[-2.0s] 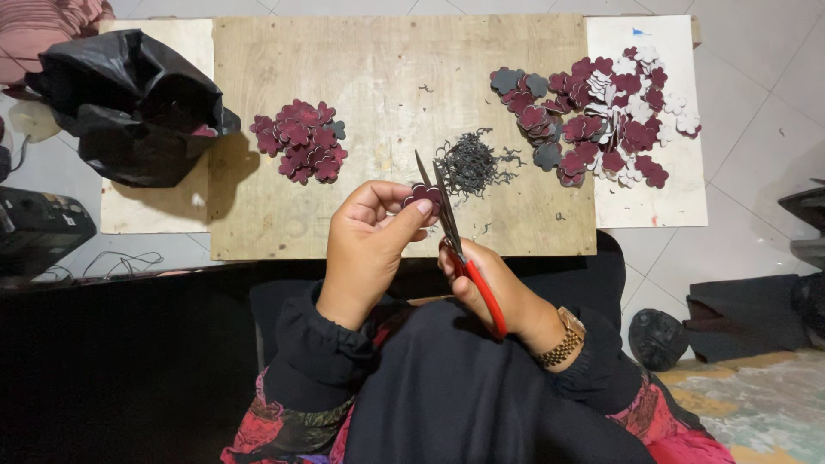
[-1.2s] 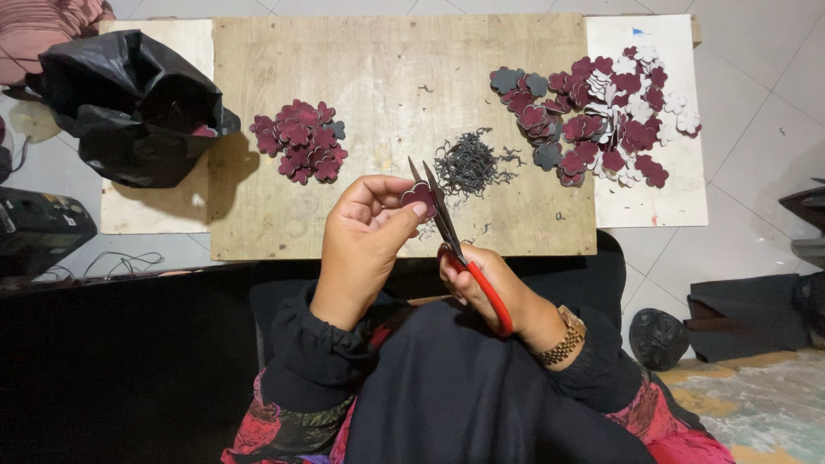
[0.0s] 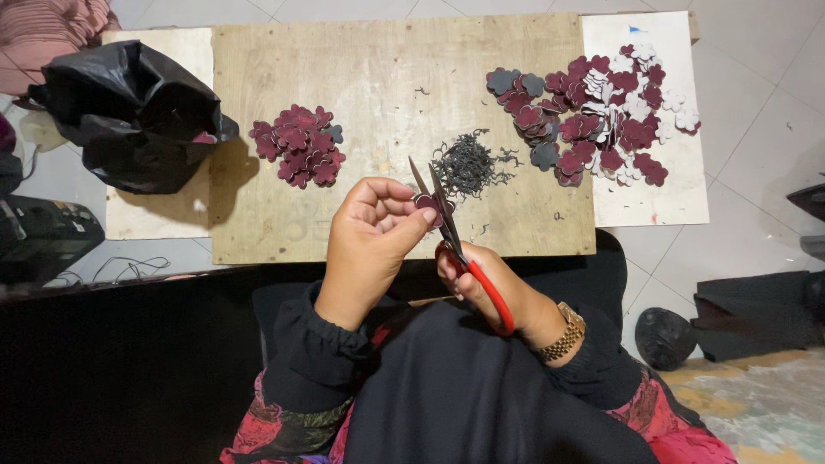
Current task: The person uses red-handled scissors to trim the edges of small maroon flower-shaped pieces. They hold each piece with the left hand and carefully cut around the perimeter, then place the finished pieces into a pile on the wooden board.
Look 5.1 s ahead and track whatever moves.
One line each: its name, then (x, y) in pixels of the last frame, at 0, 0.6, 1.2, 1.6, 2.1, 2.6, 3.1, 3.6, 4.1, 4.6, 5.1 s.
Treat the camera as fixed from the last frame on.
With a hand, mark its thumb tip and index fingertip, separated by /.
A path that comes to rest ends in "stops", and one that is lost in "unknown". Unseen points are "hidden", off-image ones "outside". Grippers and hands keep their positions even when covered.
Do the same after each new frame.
red-handled scissors: (456, 249) (442, 229) (399, 229) (384, 227) (383, 225) (385, 225) (389, 219) (375, 229) stops
maroon flower-shaped piece: (429, 210) (426, 202) (386, 204) (372, 206) (367, 202) (360, 200) (349, 195) (340, 200) (337, 203) stops
left hand: (426, 212)/(410, 193) (416, 202)/(416, 198) (382, 202)/(379, 203) (367, 204)/(365, 210) (361, 202)/(357, 199) (355, 199)/(352, 196) (347, 192)/(346, 185) (346, 202)/(332, 181) (345, 205)/(328, 189) (341, 203)/(344, 202) (349, 208)/(352, 210)
right hand: (465, 282)/(447, 279) (447, 259)/(420, 248) (397, 258)/(388, 251) (382, 250)/(378, 248) (379, 246)/(383, 250) (379, 243)/(385, 252) (380, 237)/(384, 248) (374, 258)/(380, 255) (376, 258)/(389, 261) (379, 261)/(374, 254) (374, 262)/(383, 255)

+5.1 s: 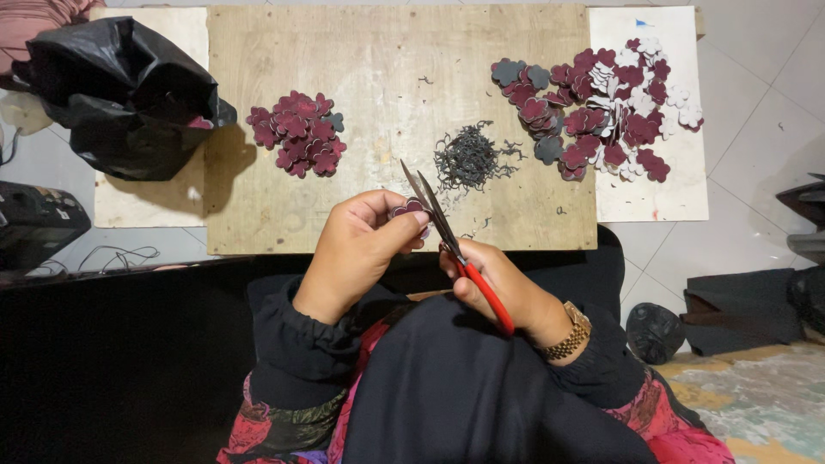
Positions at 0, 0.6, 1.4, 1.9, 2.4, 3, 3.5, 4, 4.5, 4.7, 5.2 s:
red-handled scissors: (455, 250) (454, 250) (476, 214) (492, 203) (498, 200) (460, 239) (455, 249) stops
maroon flower-shaped piece: (410, 217) (407, 217) (405, 204) (395, 199) (396, 208) (418, 221) (425, 234) (424, 234) (415, 230) (412, 229) (402, 224)
left hand: (420, 218)/(422, 219) (418, 217)/(418, 216) (361, 197)/(405, 179) (397, 207)/(392, 183) (403, 210)/(408, 202) (409, 215)/(416, 211) (419, 225)/(423, 221) (416, 225)/(419, 223) (414, 226)/(414, 223) (411, 226)/(411, 221) (406, 225)/(398, 215)
right hand: (459, 289)/(451, 274) (453, 279)/(459, 280) (491, 214)/(465, 244) (504, 191)/(474, 221) (500, 189)/(476, 220) (472, 277)/(444, 263) (463, 296)/(446, 268) (463, 289)/(455, 276) (461, 289)/(460, 280) stops

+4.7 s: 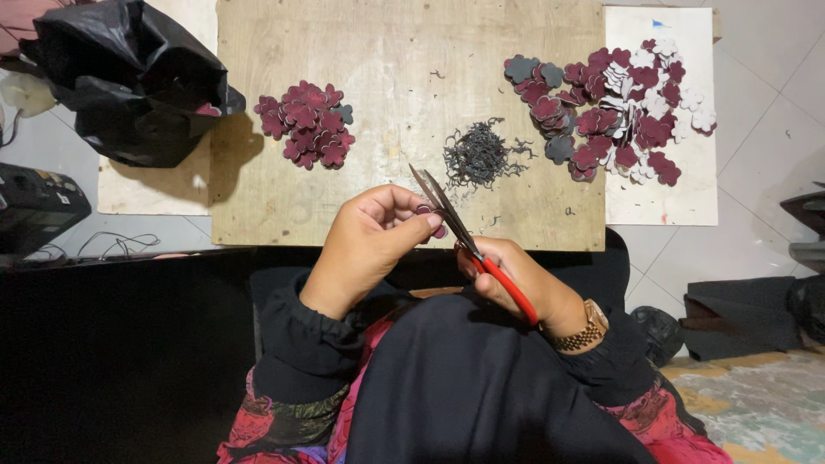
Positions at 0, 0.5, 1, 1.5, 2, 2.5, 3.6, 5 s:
red-handled scissors: (469, 246) (469, 247) (469, 248) (473, 240) (469, 240) (466, 244) (508, 204) (542, 177)
maroon flower-shaped piece: (431, 222) (420, 216) (416, 212) (411, 209) (424, 220) (434, 229) (380, 186) hidden
left hand: (430, 218)/(430, 214) (424, 218)/(416, 207) (418, 215)/(401, 193) (411, 212)/(404, 190) (422, 215)/(427, 213) (430, 222)/(435, 220) (375, 171)/(374, 167) (465, 224)/(422, 133)
right hand: (481, 284)/(478, 277) (475, 280)/(478, 278) (471, 276)/(477, 280) (479, 271)/(478, 272) (474, 277)/(464, 265) (473, 282)/(461, 267) (509, 211)/(492, 226) (535, 178)/(515, 196)

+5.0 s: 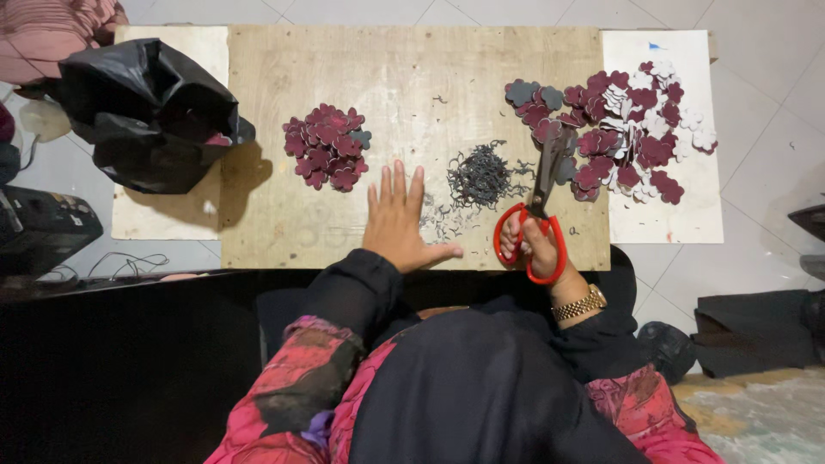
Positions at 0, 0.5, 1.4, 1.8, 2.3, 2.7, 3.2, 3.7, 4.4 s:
red-handled scissors: (536, 209) (570, 194) (606, 196) (605, 194) (614, 194) (596, 203) (549, 223) (525, 245) (510, 257)
maroon flower-shaped piece: hidden hidden hidden hidden (567, 132) (516, 140) (484, 184) (472, 201) (485, 199)
left hand: (463, 253)/(419, 166) (526, 196)/(527, 138) (597, 168)/(617, 140) (600, 176)/(598, 155) (578, 122)/(583, 106) (518, 137)/(519, 125) (471, 187)/(473, 174) (465, 207)/(457, 182) (480, 211)/(462, 183)
right hand: (529, 210)/(510, 227) (565, 185)/(536, 202) (603, 179)/(568, 197) (599, 180)/(569, 198) (600, 181)/(571, 199) (568, 191)/(549, 211) (523, 266)/(515, 243) (503, 292)/(485, 267) (479, 301)/(475, 252)

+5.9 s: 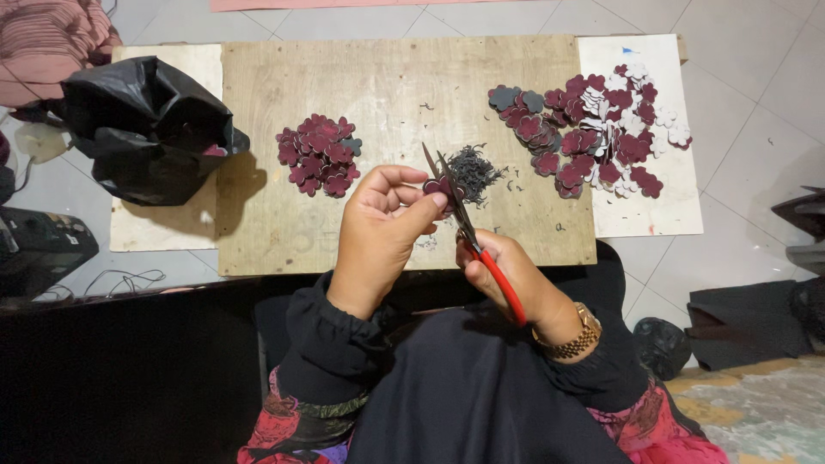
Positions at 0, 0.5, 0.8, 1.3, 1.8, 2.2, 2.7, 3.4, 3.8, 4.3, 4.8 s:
maroon flower-shaped piece: (440, 195) (452, 217) (456, 215) (462, 217) (458, 215) (453, 218) (441, 224) (444, 223) (444, 222) (439, 217) (427, 214)
left hand: (437, 200)/(424, 179) (451, 219)/(448, 214) (450, 213)/(451, 212) (457, 219)/(454, 222) (452, 215)/(447, 214) (445, 213)/(446, 208) (434, 211)/(437, 212) (438, 208)/(441, 209) (437, 209)/(442, 208) (433, 210)/(436, 205) (426, 206)/(427, 199)
right hand: (471, 272)/(468, 269) (493, 282)/(449, 264) (492, 276)/(459, 268) (481, 277)/(462, 267) (483, 273)/(467, 273) (481, 273)/(470, 274) (476, 278)/(453, 275) (475, 278)/(456, 267) (470, 270)/(458, 269) (470, 270)/(464, 271) (464, 268)/(464, 273)

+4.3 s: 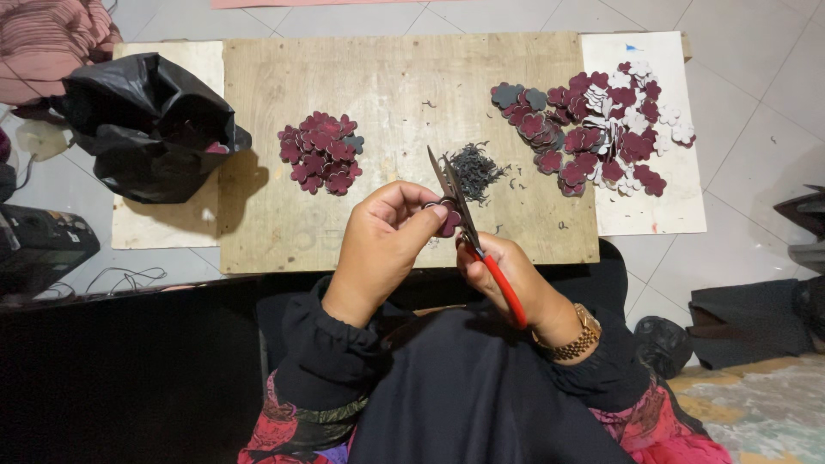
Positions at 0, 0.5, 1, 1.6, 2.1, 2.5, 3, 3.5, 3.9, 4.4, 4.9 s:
red-handled scissors: (472, 237) (467, 237) (471, 238) (467, 245) (467, 237) (461, 236) (450, 240) (435, 244) (439, 243) (437, 247) (437, 256)
maroon flower-shaped piece: (443, 218) (432, 215) (425, 206) (437, 203) (439, 197) (431, 197) (416, 199) (403, 205) (404, 204) (402, 207) (412, 218)
left hand: (438, 211)/(441, 206) (431, 207)/(432, 200) (427, 207)/(438, 194) (437, 207)/(426, 180) (439, 202)/(422, 173) (432, 199)/(419, 181) (416, 202)/(408, 181) (402, 211)/(390, 178) (403, 212)/(387, 174) (395, 214)/(374, 174) (403, 224)/(384, 184)
right hand: (474, 271)/(468, 271) (469, 269)/(468, 273) (472, 266)/(464, 274) (464, 281)/(446, 254) (463, 275)/(448, 247) (458, 269)/(450, 258) (449, 271)/(440, 265) (437, 283)/(429, 269) (443, 278)/(444, 278) (441, 282)/(445, 281) (445, 293)/(429, 283)

